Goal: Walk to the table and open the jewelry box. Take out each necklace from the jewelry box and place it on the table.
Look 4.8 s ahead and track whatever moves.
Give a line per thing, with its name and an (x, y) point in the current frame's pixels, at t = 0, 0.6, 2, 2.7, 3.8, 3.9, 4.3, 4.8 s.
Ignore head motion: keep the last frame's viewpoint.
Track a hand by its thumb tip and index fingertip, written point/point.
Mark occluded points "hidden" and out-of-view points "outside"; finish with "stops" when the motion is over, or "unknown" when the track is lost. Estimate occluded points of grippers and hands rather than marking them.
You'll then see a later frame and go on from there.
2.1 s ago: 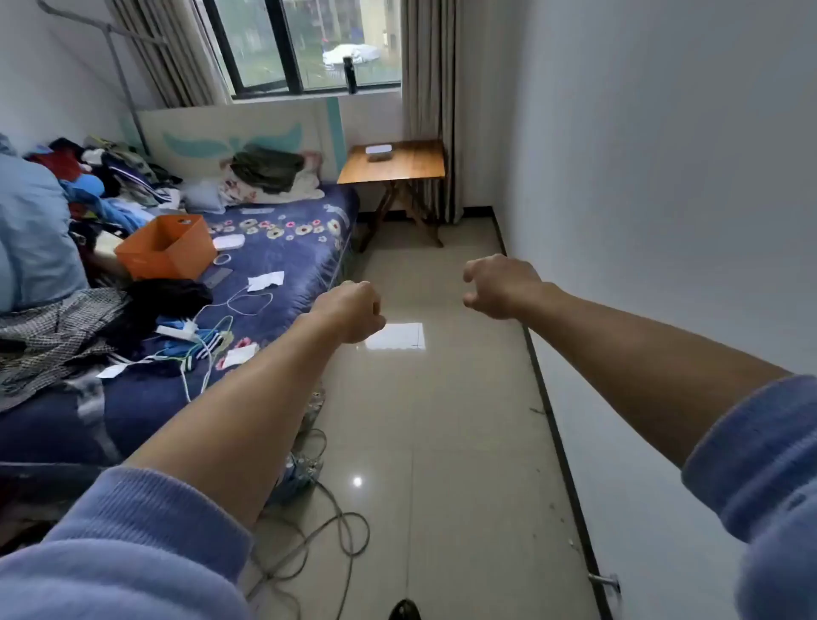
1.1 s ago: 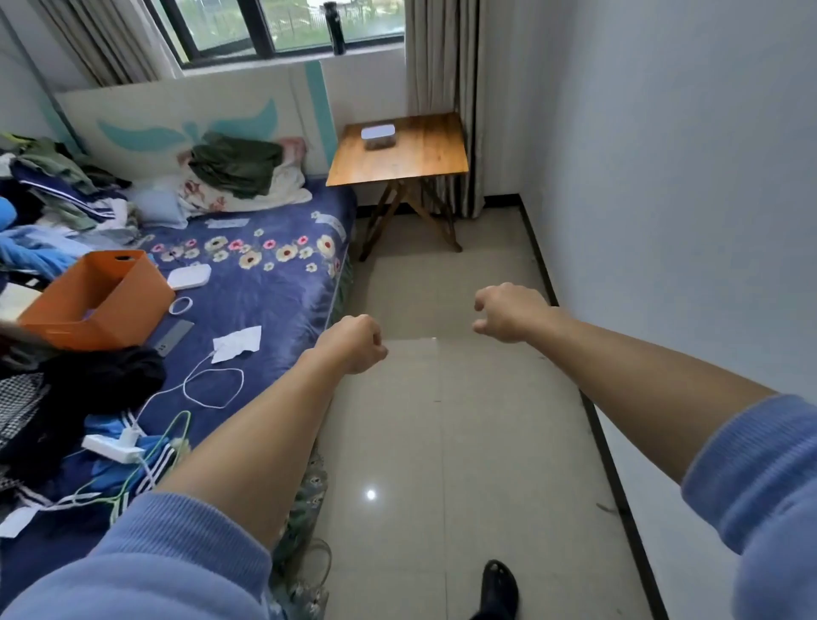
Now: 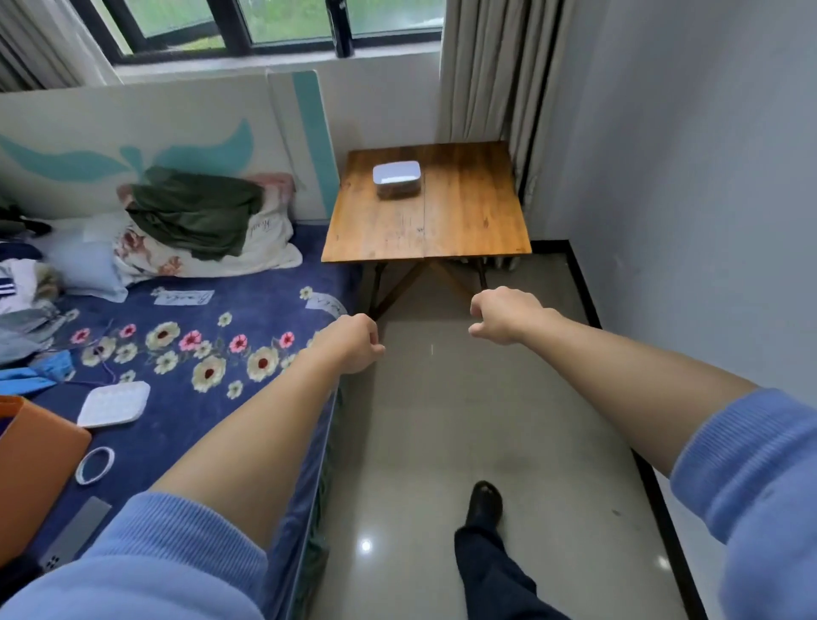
left hand: (382, 344)/(374, 349) (356, 231)/(352, 236) (374, 177)/(369, 180) (373, 179)/(372, 181) (375, 184)/(373, 188) stops
right hand: (472, 326)/(476, 316) (413, 219)/(418, 216) (415, 172)/(422, 165) (408, 175)/(415, 169) (414, 156)/(420, 161) (414, 160)/(421, 163) (406, 168)/(406, 171) (405, 177)/(407, 178)

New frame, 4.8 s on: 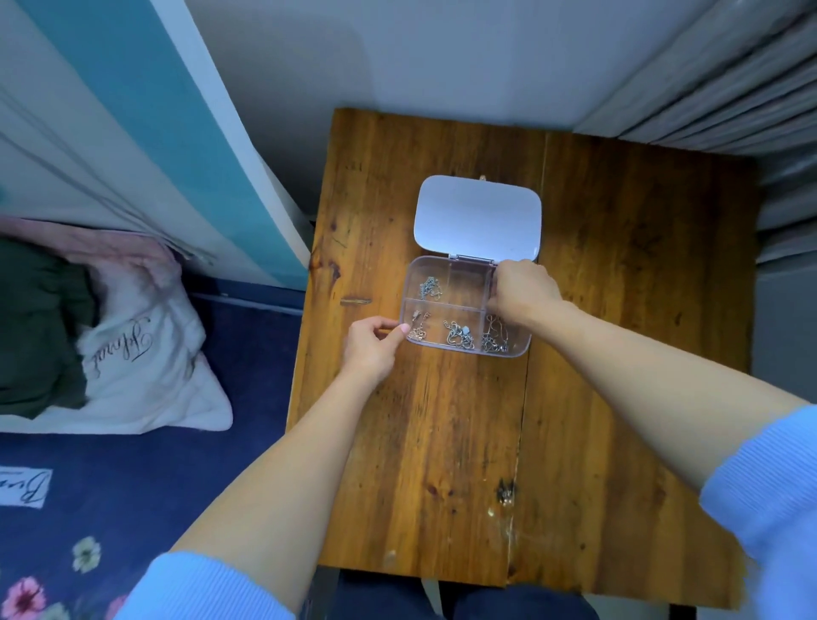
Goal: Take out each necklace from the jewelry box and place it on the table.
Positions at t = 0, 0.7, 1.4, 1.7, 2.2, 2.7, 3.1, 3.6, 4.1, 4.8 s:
clear plastic jewelry box with white lid: (468, 284) (472, 280) (472, 280) (472, 280) (472, 280) (472, 280) (472, 280) (476, 267) (476, 258) (474, 277)
gold pendant necklace: hidden (592, 305) (483, 377) (353, 407) (318, 430) (328, 441) stops
silver necklace with butterfly pendant: (430, 286) (430, 286) (430, 286) (430, 286) (430, 286) (430, 286) (430, 286) (428, 289) (426, 292) (497, 291)
left hand: (407, 322)/(399, 323) (564, 319)/(563, 307) (385, 312)/(384, 336) (314, 346)/(315, 351) (340, 354)/(333, 356) (352, 326)/(350, 325) (397, 316)/(392, 330) (398, 316)/(397, 324) (399, 315)/(397, 324) (464, 289)/(476, 277)
right hand: (490, 296)/(494, 296) (618, 299)/(610, 306) (511, 392)/(511, 392) (398, 470)/(396, 474) (321, 486)/(324, 499) (402, 436)/(408, 449) (443, 277)/(442, 273) (428, 280)/(427, 286) (431, 283)/(443, 281) (521, 296)/(518, 285)

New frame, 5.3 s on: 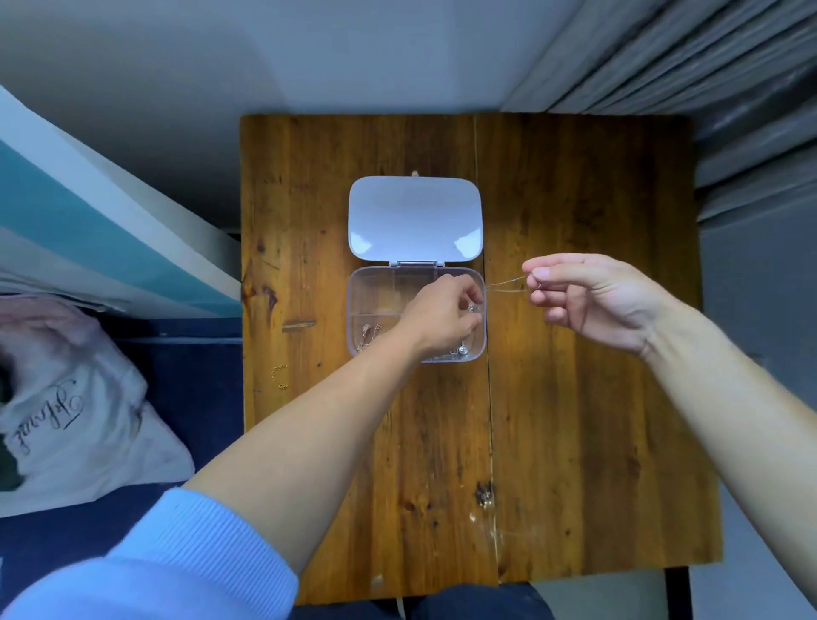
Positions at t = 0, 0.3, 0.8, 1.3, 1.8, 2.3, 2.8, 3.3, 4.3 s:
silver necklace with butterfly pendant: (507, 285) (524, 285) (492, 312) (363, 428) (329, 458) (334, 462) stops
rose-gold necklace with flower pendant: (366, 336) (366, 336) (366, 336) (366, 336) (366, 336) (366, 336) (366, 336) (390, 361) (447, 388)
left hand: (480, 314)/(481, 305) (501, 309)/(500, 291) (441, 275)/(444, 300) (313, 363)/(314, 364) (317, 383)/(324, 384) (323, 331)/(322, 334) (349, 271)/(346, 286) (354, 279)/(350, 289) (420, 357)/(406, 364)
right hand: (532, 276)/(518, 270) (558, 273)/(543, 265) (543, 342)/(539, 337) (410, 490)/(412, 495) (332, 533)/(332, 545) (389, 426)/(394, 435) (369, 325)/(384, 318) (421, 369)/(426, 384) (468, 418)/(467, 404)

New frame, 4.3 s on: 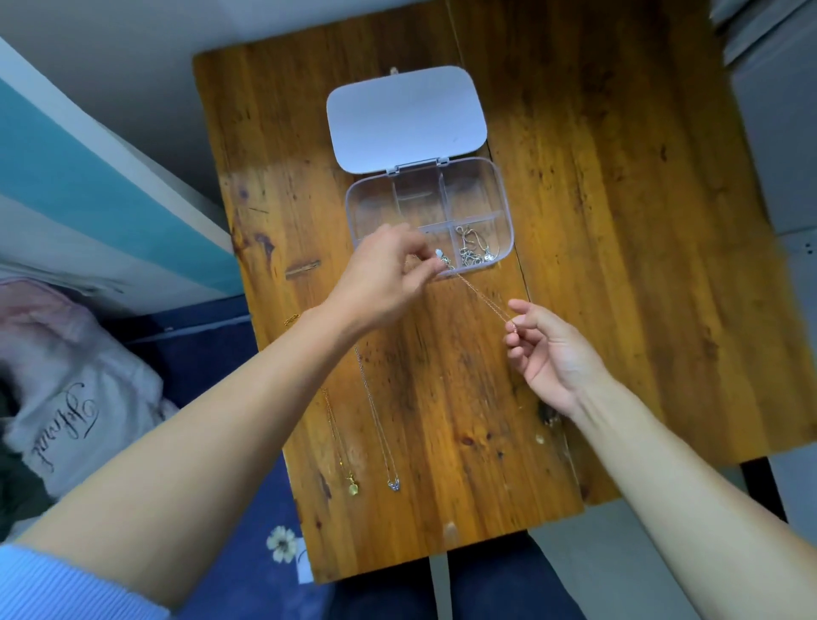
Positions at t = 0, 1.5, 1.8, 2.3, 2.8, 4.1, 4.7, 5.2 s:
rose-gold necklace with flower pendant: (481, 295) (417, 412) stops
silver necklace with round white pendant: (443, 257) (443, 257) (443, 257) (443, 257) (429, 262) (519, 291) (481, 314) (376, 311)
left hand: (443, 258)/(430, 271) (363, 280)/(356, 289) (366, 240)/(358, 247) (364, 241)/(356, 247) (364, 242)/(358, 246) (479, 259)/(470, 263) (422, 219)/(425, 258) (355, 290)/(372, 280)
right hand: (511, 324)/(507, 310) (457, 413)/(461, 408) (431, 238)/(432, 235) (441, 245)/(435, 241) (431, 253)/(434, 253) (559, 333)/(543, 329) (549, 371)/(544, 366) (455, 364)/(453, 360)

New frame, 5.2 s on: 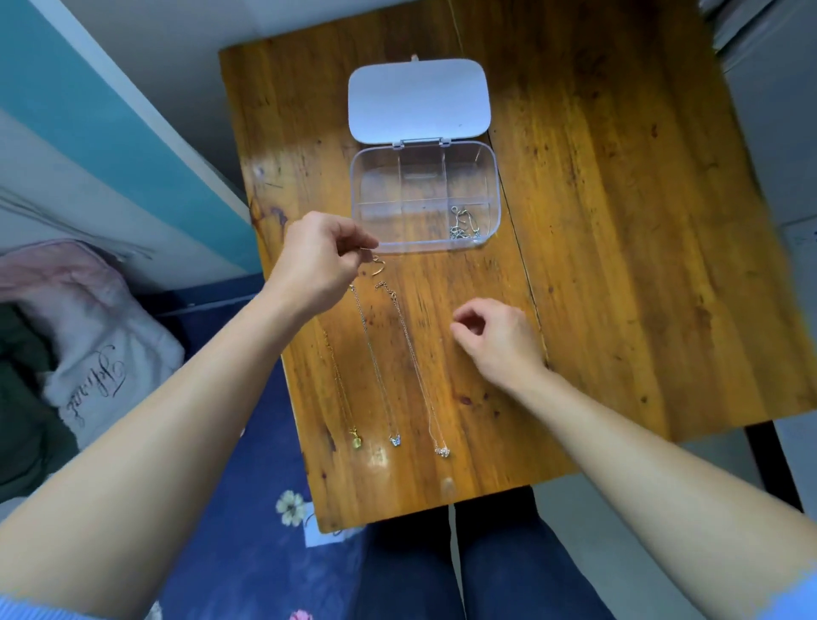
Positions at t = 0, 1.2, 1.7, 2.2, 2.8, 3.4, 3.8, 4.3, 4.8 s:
silver necklace with round white pendant: (378, 266) (441, 318) (460, 360) (452, 362) stops
silver necklace with oval crystal pendant: (462, 224) (462, 224) (462, 224) (462, 224) (452, 217) (535, 209) (560, 199) (522, 272) (507, 335)
left hand: (359, 245)/(374, 238) (383, 256)/(398, 256) (428, 284)/(434, 288) (392, 240)/(383, 243) (395, 237)/(388, 248) (512, 217)/(507, 188) (509, 192)/(491, 210) (465, 221)/(470, 225) (458, 272)/(469, 276)
right hand: (453, 324)/(451, 321) (479, 364)/(485, 377) (460, 428)/(488, 452) (471, 208)/(470, 210) (464, 202)/(463, 197) (562, 225)/(559, 215) (588, 243)/(590, 229) (560, 358)/(559, 348) (517, 415)/(524, 418)

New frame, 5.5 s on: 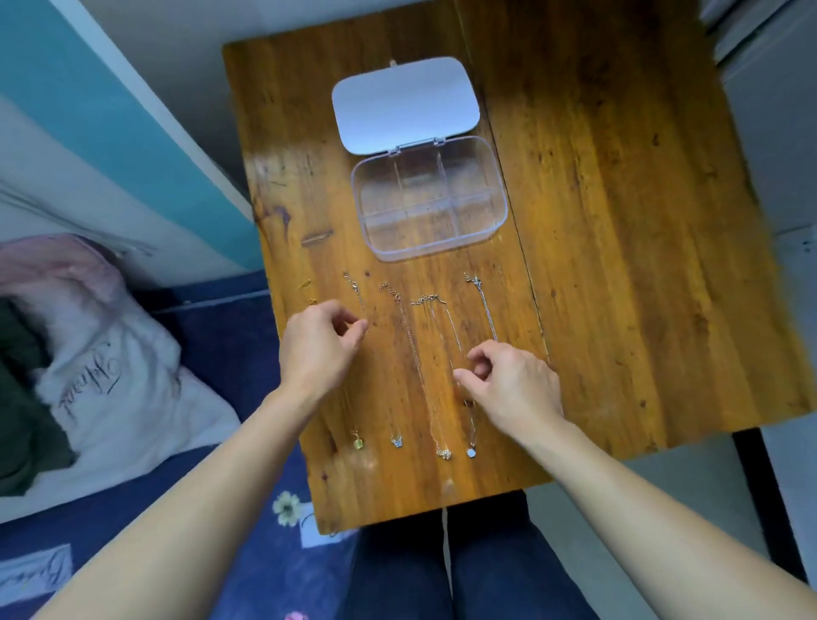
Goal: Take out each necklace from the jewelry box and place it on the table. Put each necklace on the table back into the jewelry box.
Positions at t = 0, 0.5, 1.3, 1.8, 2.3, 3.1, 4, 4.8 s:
clear plastic jewelry box with white lid: (425, 174) (425, 174) (425, 174) (425, 174) (425, 174) (426, 175) (386, 183) (379, 175)
silver necklace with butterfly pendant: (379, 371) (379, 371) (379, 371) (379, 371) (372, 390) (380, 217) (329, 226) (329, 226)
silver necklace with round white pendant: (452, 358) (452, 358) (433, 211) (375, 178) (363, 191) stops
left hand: (366, 316)/(358, 323) (382, 342)/(370, 356) (382, 352)/(381, 366) (384, 352)/(374, 366) (379, 341)/(369, 351) (368, 202)/(371, 198) (270, 339)/(266, 336) (289, 356)/(288, 355)
right hand: (454, 365)/(469, 356) (451, 361)/(458, 372) (442, 194)/(434, 189) (367, 146)/(367, 148) (491, 153)/(501, 127) (501, 179)/(497, 215) (415, 262)/(423, 242) (316, 346)/(342, 339)

